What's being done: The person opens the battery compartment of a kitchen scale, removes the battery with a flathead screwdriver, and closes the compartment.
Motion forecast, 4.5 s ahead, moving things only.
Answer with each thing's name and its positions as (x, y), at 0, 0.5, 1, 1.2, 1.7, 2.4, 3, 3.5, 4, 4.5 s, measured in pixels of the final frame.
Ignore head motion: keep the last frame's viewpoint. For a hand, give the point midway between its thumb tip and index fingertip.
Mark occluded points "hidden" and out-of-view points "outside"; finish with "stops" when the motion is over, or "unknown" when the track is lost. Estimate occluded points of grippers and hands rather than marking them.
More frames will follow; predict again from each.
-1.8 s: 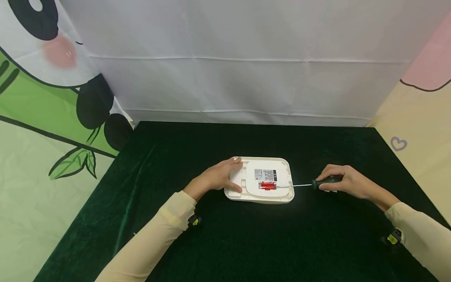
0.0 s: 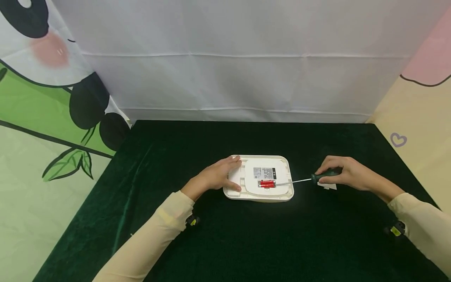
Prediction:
dark-handled flathead screwdriver: (313, 179) (313, 183) (313, 184) (313, 184) (315, 184) (347, 150) (349, 158) (349, 159) (351, 160) (353, 164)
right hand: (312, 178) (313, 181) (313, 182) (313, 182) (316, 182) (346, 153) (345, 160) (345, 161) (346, 155) (304, 156)

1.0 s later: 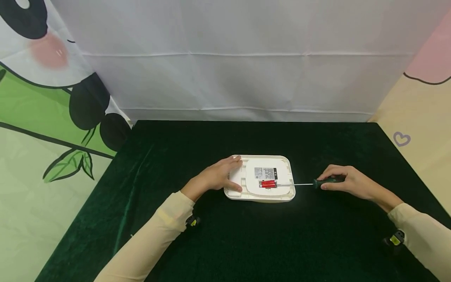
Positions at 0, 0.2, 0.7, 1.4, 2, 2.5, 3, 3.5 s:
dark-handled flathead screwdriver: (314, 184) (315, 184) (316, 185) (350, 150) (351, 158) (352, 159) (353, 159) (356, 164)
right hand: (315, 182) (315, 182) (318, 182) (348, 152) (348, 160) (347, 161) (348, 155) (306, 156)

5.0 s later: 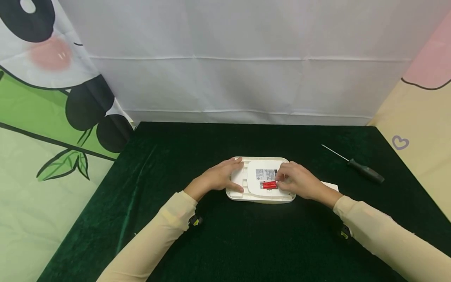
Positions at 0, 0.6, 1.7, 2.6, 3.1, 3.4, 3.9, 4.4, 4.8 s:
red battery: (270, 183) (273, 182) (331, 168) (333, 175) stops
right hand: (269, 183) (274, 181) (330, 171) (331, 178) (306, 166) (279, 176) (264, 189) stops

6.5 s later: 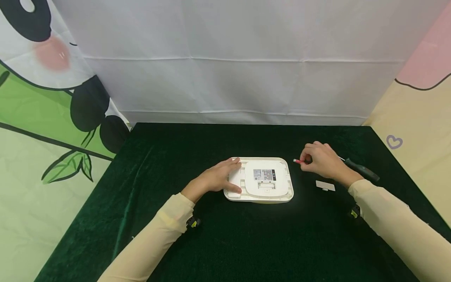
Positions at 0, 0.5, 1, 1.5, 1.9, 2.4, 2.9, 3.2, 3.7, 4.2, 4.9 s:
red battery: (300, 162) (326, 165) stops
small white battery cover: (325, 186) (325, 186) (325, 186) (325, 186) (327, 181) (326, 181) (327, 181) (320, 170) (282, 169) (269, 181) (269, 181)
right hand: (295, 164) (320, 168) (321, 168) (323, 168) (324, 180) (323, 184) (323, 184) (317, 174) (280, 172) (267, 184) (268, 183)

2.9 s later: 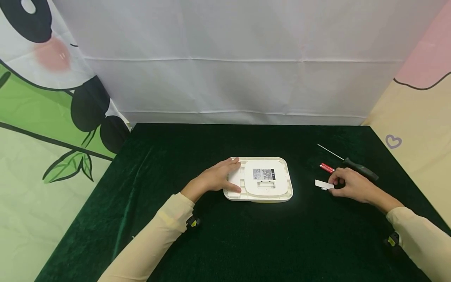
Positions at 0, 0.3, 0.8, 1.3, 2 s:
small white battery cover: (324, 185) (318, 174) (279, 172) (266, 184) (266, 184)
right hand: (322, 186) (315, 176) (279, 174) (265, 186) (266, 185)

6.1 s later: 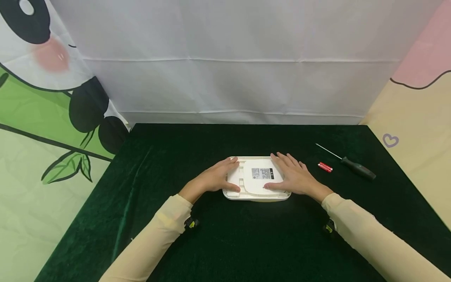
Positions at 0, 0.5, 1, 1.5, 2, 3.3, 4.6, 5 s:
white and yellow kitchen scale: (256, 179) (256, 179) (256, 179) (256, 180) (257, 177) (259, 169) (257, 163) (257, 161)
left hand: (234, 174) (220, 168) (217, 178) (218, 178) (218, 176) (218, 169) (214, 164) (214, 161)
right hand: (262, 169) (283, 164) (280, 178) (280, 179) (281, 176) (284, 169) (285, 165) (283, 163)

